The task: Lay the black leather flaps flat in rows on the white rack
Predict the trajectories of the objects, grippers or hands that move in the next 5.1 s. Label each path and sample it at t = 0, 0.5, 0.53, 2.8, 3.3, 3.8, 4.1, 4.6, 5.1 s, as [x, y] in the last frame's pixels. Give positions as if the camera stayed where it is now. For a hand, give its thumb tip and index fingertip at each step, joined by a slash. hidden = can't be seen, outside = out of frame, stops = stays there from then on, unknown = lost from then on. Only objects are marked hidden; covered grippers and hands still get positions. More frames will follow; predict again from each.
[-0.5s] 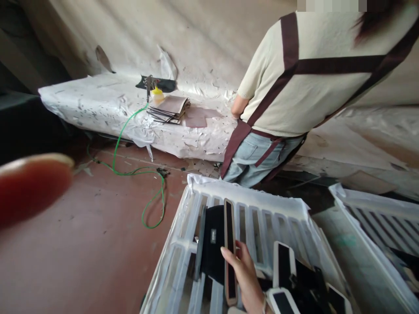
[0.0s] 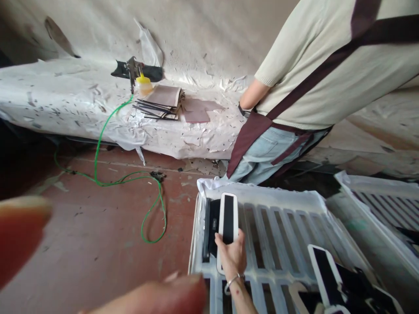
black leather flap with white-edged base: [227, 231] [217, 238] [219, 237] [209, 231] stops
black leather flap with white-edged base: hidden hidden hidden outside [262, 260] [249, 241] [237, 227] [230, 235] [227, 235]
right hand: [220, 232]/[236, 229] [213, 236]/[228, 232] [213, 236]/[227, 232] outside [263, 258]/[254, 255] [258, 236]/[236, 235] [238, 225]/[226, 226] [233, 233]/[223, 231] [234, 237]/[234, 222]

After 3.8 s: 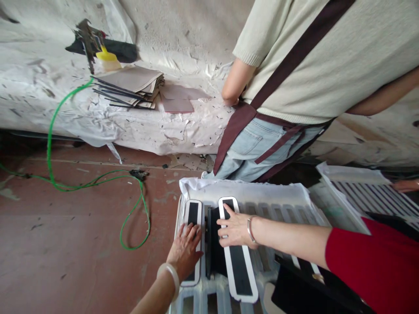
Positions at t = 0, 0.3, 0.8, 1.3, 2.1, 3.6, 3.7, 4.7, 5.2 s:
black leather flap with white-edged base: [237, 250] [224, 234] [216, 243] [214, 241] stops
black leather flap with white-edged base: hidden hidden hidden [330, 300] [330, 300] outside outside [265, 242] [257, 239]
left hand: [201, 253]/[203, 231] [201, 253]/[205, 232] [198, 249]/[206, 232] [196, 243]/[202, 228] [197, 241]/[204, 227] [210, 250]/[208, 226] [210, 250]/[210, 228] [204, 248]/[213, 232] [207, 248]/[217, 233]
right hand: [247, 243]/[223, 245] [225, 231]/[213, 233] [220, 240]/[209, 240] [221, 244]/[221, 226] [214, 241]/[217, 225] outside outside/[315, 300] [251, 241]/[267, 224] [246, 241]/[264, 225]

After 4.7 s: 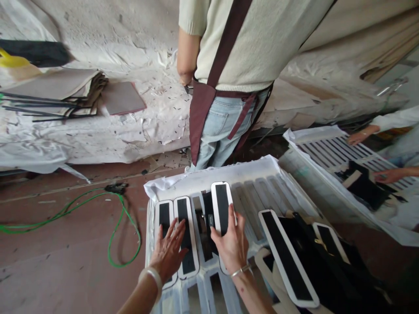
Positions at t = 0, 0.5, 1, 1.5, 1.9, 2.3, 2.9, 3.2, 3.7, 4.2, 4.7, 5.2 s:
black leather flap with white-edged base: [223, 225] [218, 224] [205, 229] [202, 230] [201, 228] [204, 230] stops
black leather flap with white-edged base: [288, 256] [288, 256] [288, 256] [288, 256] [288, 256] [282, 247] [290, 249] [294, 251] [285, 225] [239, 217] [224, 224] [221, 224]
left hand: [179, 246]/[186, 228] [181, 246]/[190, 227] [183, 243]/[191, 226] [188, 235]/[194, 221] [193, 235]/[199, 222] [197, 239]/[202, 223] [197, 235]/[204, 222] [203, 242]/[204, 222] [205, 246]/[205, 223] [205, 246]/[211, 225] [206, 232]/[211, 219] [209, 228]/[214, 216]
right hand: [218, 226]/[231, 205] [214, 228]/[228, 207] [202, 232]/[210, 210] [205, 228]/[206, 212] [202, 230]/[204, 213] [276, 261]/[289, 243] unknown

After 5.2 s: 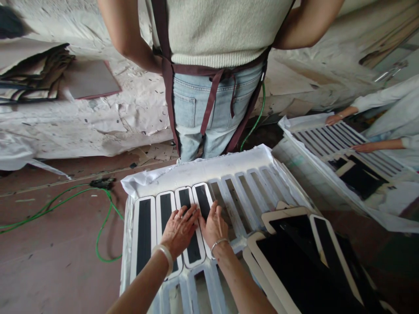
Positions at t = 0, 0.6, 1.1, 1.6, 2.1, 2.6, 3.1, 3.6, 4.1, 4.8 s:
black leather flap with white-edged base: [333, 258] [333, 258] [333, 258] [316, 271] [318, 233] [251, 204] [248, 203] [248, 202] [231, 210] [226, 211]
left hand: [195, 224]/[201, 211] [204, 229]/[201, 210] [208, 238]/[200, 210] [209, 239]/[210, 215] [218, 261]/[217, 218] [219, 254]/[218, 217] [210, 235]/[216, 218] [210, 234]/[216, 218] [210, 227]/[216, 218] [212, 216]/[218, 205]
right hand: [204, 213]/[216, 202] [255, 255]/[261, 235] [298, 304]/[279, 272] [307, 277]/[312, 256] [301, 238]/[316, 211] [241, 208]/[254, 192] [240, 210]/[252, 194] [242, 207]/[252, 190] [225, 216]/[233, 198] [222, 213]/[225, 199]

